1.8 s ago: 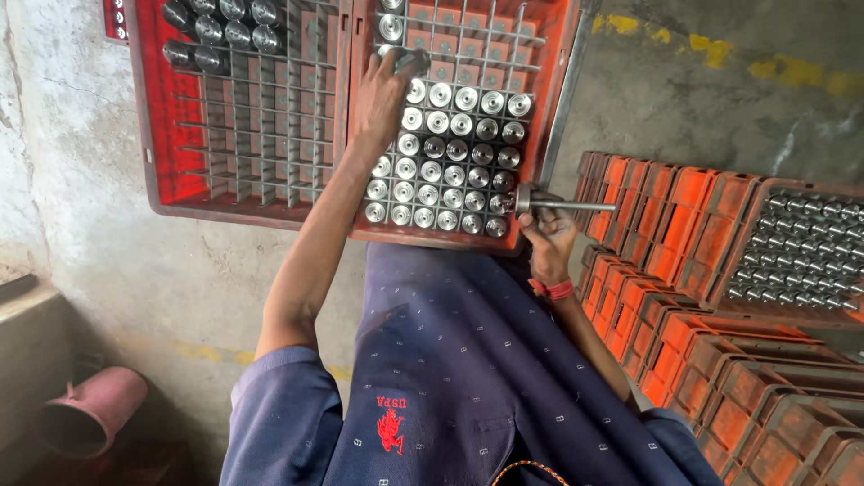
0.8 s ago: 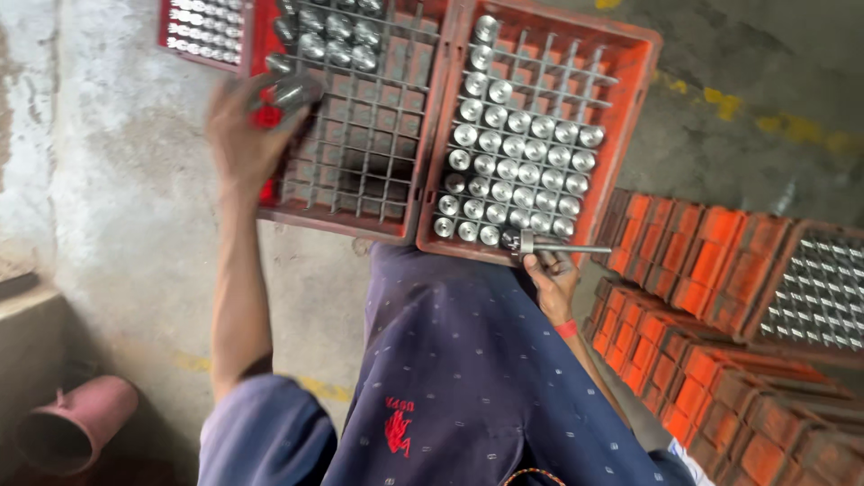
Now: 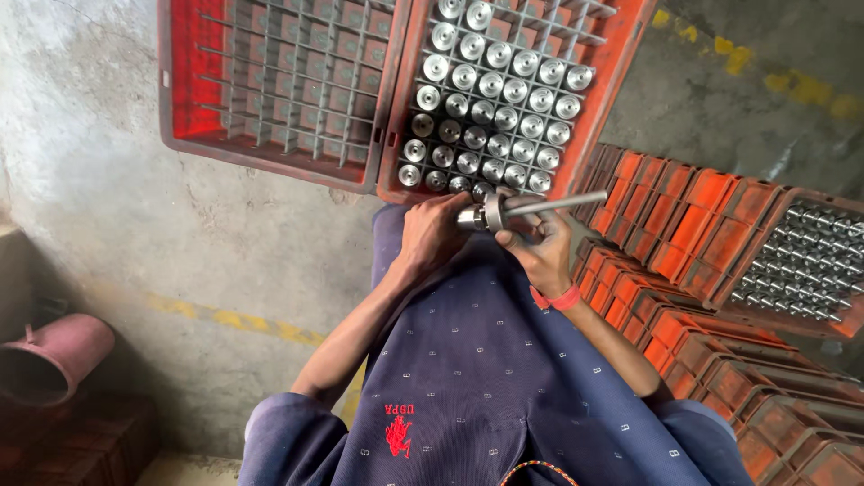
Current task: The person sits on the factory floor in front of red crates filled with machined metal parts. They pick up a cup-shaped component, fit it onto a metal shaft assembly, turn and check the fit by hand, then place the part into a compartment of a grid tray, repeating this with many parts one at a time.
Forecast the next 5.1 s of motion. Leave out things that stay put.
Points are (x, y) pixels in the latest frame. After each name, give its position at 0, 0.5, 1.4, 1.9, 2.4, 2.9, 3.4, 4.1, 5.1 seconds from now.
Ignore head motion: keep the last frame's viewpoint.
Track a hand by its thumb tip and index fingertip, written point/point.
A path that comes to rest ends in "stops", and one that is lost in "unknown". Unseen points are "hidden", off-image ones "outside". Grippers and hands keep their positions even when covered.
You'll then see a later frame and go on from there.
metal shaft assembly with round head: (527, 207) (599, 199) (553, 212) (538, 205) (531, 182) (562, 217) (625, 226) (609, 227) (518, 211)
machined steel cup: (468, 216) (476, 178) (504, 33) stops
machined steel cup: outside outside outside outside (449, 193) (503, 223) (507, 180) (527, 44) (527, 44)
machined steel cup: outside outside outside outside outside outside outside outside (400, 125)
left hand: (471, 225)/(473, 203) (483, 186)/(468, 165) (251, 15)/outside outside (463, 210)/(454, 181) (490, 239)/(504, 204) (512, 199)/(503, 162) (400, 47)/(392, 29) (429, 142)/(416, 137)
right hand: (496, 233)/(507, 202) (571, 216)/(586, 196) (558, 212)/(530, 203) (523, 200)/(510, 192) (498, 186)/(493, 166) (528, 231)/(522, 199) (601, 224)/(593, 195) (587, 230)/(587, 192) (490, 230)/(503, 200)

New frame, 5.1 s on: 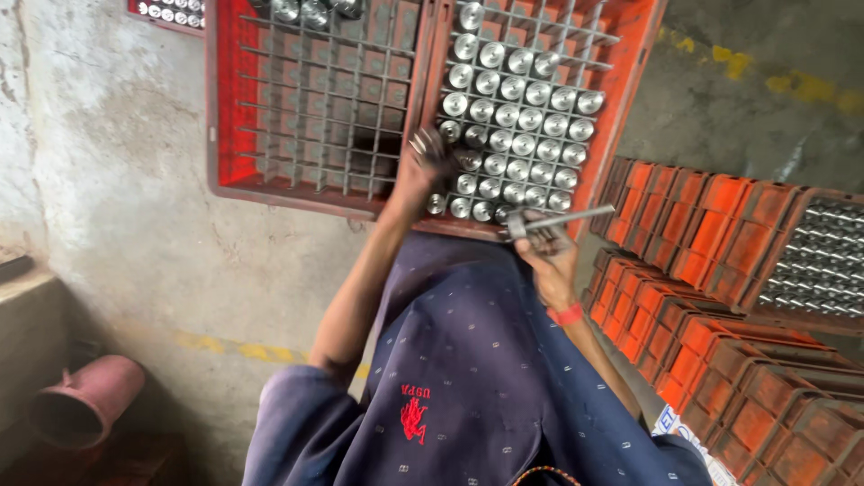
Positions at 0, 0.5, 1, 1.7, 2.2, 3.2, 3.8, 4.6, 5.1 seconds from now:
metal shaft assembly with round head: (544, 221) (554, 235) (646, 193) (614, 216) (584, 231) (569, 216) (618, 207) (587, 217) (540, 202)
machined steel cup: (431, 149) (513, 242) (553, 94) (572, 70) stops
machined steel cup: (347, 5) (347, 5) (347, 5) (347, 5) (318, 39) (509, 228) (594, 78) stops
machined steel cup: (315, 14) (315, 14) (315, 14) (315, 14) (315, 14) (315, 14) (315, 14) (313, 15) (455, 202)
left hand: (456, 162)/(443, 158) (510, 254)/(510, 229) (535, 123)/(536, 80) (353, 48)/(318, 3) (340, 48)/(309, 24) (513, 246)/(507, 221) (560, 95)/(581, 68) (330, 18)/outside (470, 203)/(463, 195)
right hand: (518, 242)/(529, 212) (522, 262)/(532, 228) (615, 203)/(632, 177) (587, 221)/(597, 202) (557, 236)/(568, 218) (546, 243)/(556, 214) (591, 219)/(602, 203) (561, 229)/(572, 213) (517, 223)/(526, 196)

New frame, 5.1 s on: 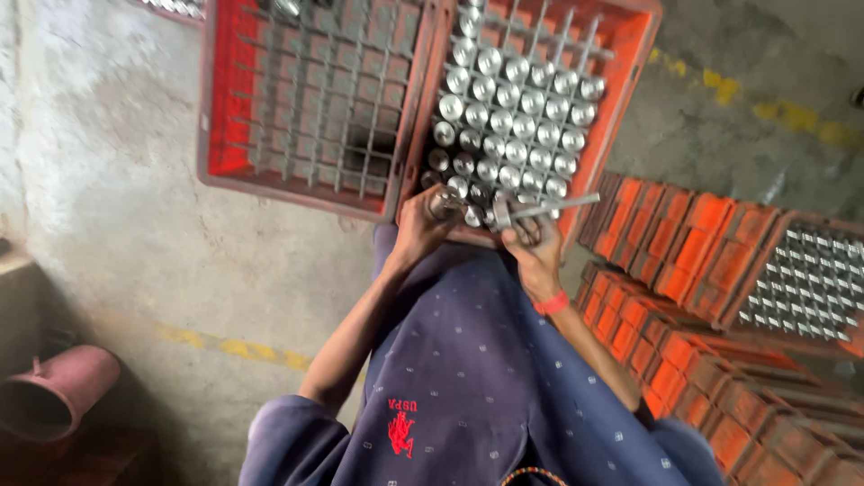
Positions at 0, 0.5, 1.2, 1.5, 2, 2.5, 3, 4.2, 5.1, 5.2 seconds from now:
metal shaft assembly with round head: (529, 211) (534, 225) (614, 201) (601, 218) (567, 229) (526, 200) (527, 226) (598, 215) (551, 215) (543, 208)
machined steel cup: (445, 205) (492, 238) (497, 32) stops
machined steel cup: outside outside outside outside outside (420, 177) (484, 237) (506, 0) stops
machined steel cup: (286, 5) (286, 5) (286, 5) (286, 5) (286, 5) (286, 5) hidden outside (346, 114) (404, 156)
left hand: (460, 208)/(454, 199) (497, 252)/(492, 226) (474, 34)/(482, 12) (340, 10)/outside outside (431, 170)/(435, 183) (487, 249)/(485, 222) (314, 11)/outside (385, 120)/(374, 119) (432, 170)/(424, 163)
right hand: (506, 230)/(516, 203) (510, 251)/(519, 220) (584, 207)/(597, 197) (572, 222)/(584, 209) (541, 238)/(555, 225) (499, 220)/(509, 193) (502, 252)/(511, 220) (569, 221)/(579, 209) (527, 228)/(538, 209) (521, 227)/(531, 206)

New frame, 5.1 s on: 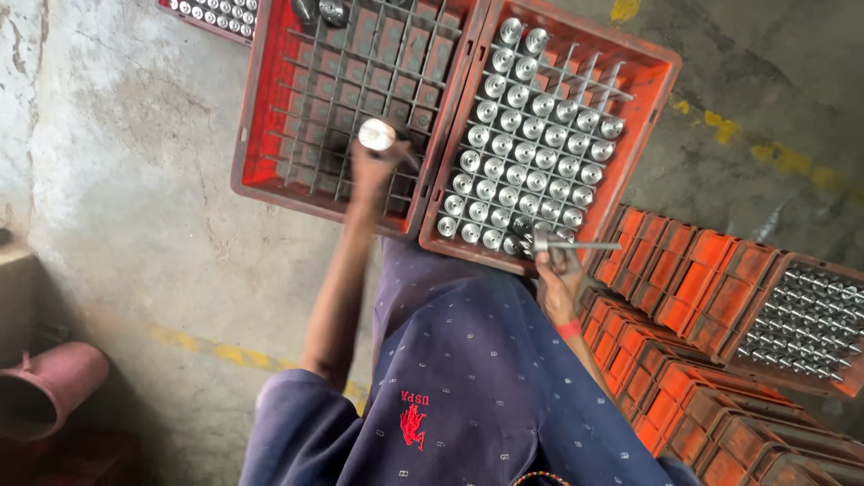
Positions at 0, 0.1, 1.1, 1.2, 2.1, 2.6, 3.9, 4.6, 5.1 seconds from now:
metal shaft assembly with round head: (562, 243) (555, 236) (597, 246) (623, 242) (598, 262) (557, 244) (611, 257) (609, 259) (581, 265)
machined steel cup: (377, 136) (427, 179) (503, 234) (499, 183) (550, 80) stops
machined steel cup: (332, 12) (332, 12) (332, 12) (332, 12) (332, 12) (331, 29) (515, 217) (559, 50) (559, 50)
left hand: (409, 143)/(399, 141) (451, 193)/(443, 186) (505, 244)/(500, 214) (503, 192)/(490, 170) (340, 65)/(311, 22) (351, 26)/(324, 9) (513, 227)/(512, 202) (405, 50)/(397, 37) (326, 21)/outside
right hand: (537, 254)/(548, 236) (533, 253)/(543, 233) (568, 261)/(582, 239) (591, 251)/(608, 235) (572, 262)/(583, 251) (534, 254)/(546, 236) (579, 266)/(594, 241) (579, 267)/(597, 250) (554, 274)/(567, 264)

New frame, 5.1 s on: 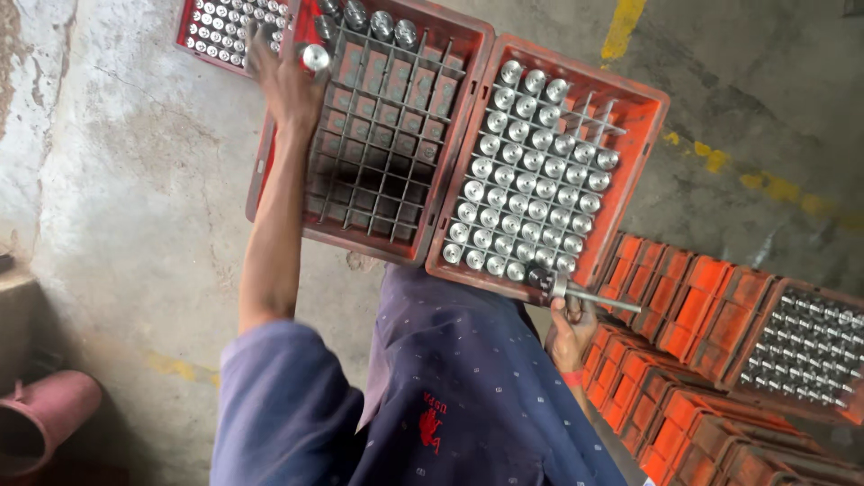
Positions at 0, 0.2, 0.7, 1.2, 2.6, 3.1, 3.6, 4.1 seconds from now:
metal shaft assembly with round head: (582, 293) (574, 293) (550, 276) (615, 277) (581, 294) (549, 256) (565, 279) (578, 288)
machined steel cup: (315, 58) (303, 127) (495, 283) (508, 230) (571, 125) stops
machined steel cup: (325, 27) (325, 27) hidden hidden (324, 30) (443, 228) (517, 287) (531, 282)
left hand: (337, 62)/(308, 42) (340, 147)/(320, 116) (492, 297)/(493, 274) (498, 246)/(503, 207) (338, 19)/(310, 20) (463, 230)/(456, 226) (516, 299)/(514, 273) (527, 295)/(529, 272)
right hand: (556, 301)/(568, 291) (548, 299)/(562, 282) (525, 298)/(535, 271) (583, 283)/(598, 264) (556, 296)/(567, 284) (525, 269)/(535, 247) (541, 294)/(551, 270) (549, 301)/(561, 278)

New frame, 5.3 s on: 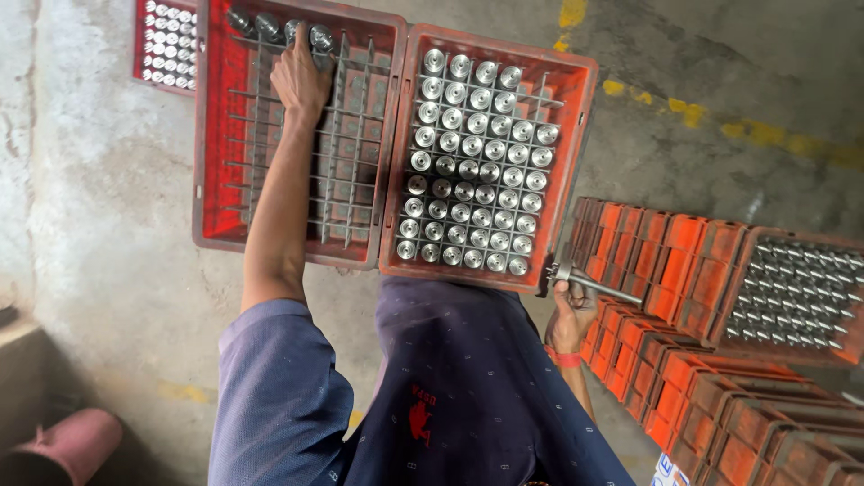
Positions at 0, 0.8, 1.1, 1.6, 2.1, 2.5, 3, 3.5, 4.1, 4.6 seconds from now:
metal shaft assembly with round head: (585, 281) (529, 247) (516, 252) (570, 242) (603, 247) (585, 265) (579, 294) (574, 292) (515, 254) (562, 262)
machined steel cup: (320, 39) (434, 236) (466, 266) (488, 256) (524, 106) (532, 111) stops
machined steel cup: (294, 31) (294, 31) (294, 31) (294, 31) (294, 31) (294, 31) (294, 31) (280, 77) (460, 275) (492, 271)
left hand: (331, 48)/(298, 9) (450, 248)/(448, 234) (476, 275)/(465, 259) (494, 275)/(485, 242) (527, 114)/(534, 90) (433, 96)/(430, 79) (320, 33)/outside (319, 82)/(294, 62) (471, 285)/(460, 270) (485, 285)/(489, 256)
right hand: (559, 280)/(573, 268) (504, 263)/(518, 237) (490, 279)/(498, 250) (544, 263)/(554, 240) (577, 253)/(587, 250) (559, 270)/(572, 255) (555, 289)/(569, 277) (547, 290)/(559, 276) (494, 284)/(501, 253) (538, 280)/(550, 260)

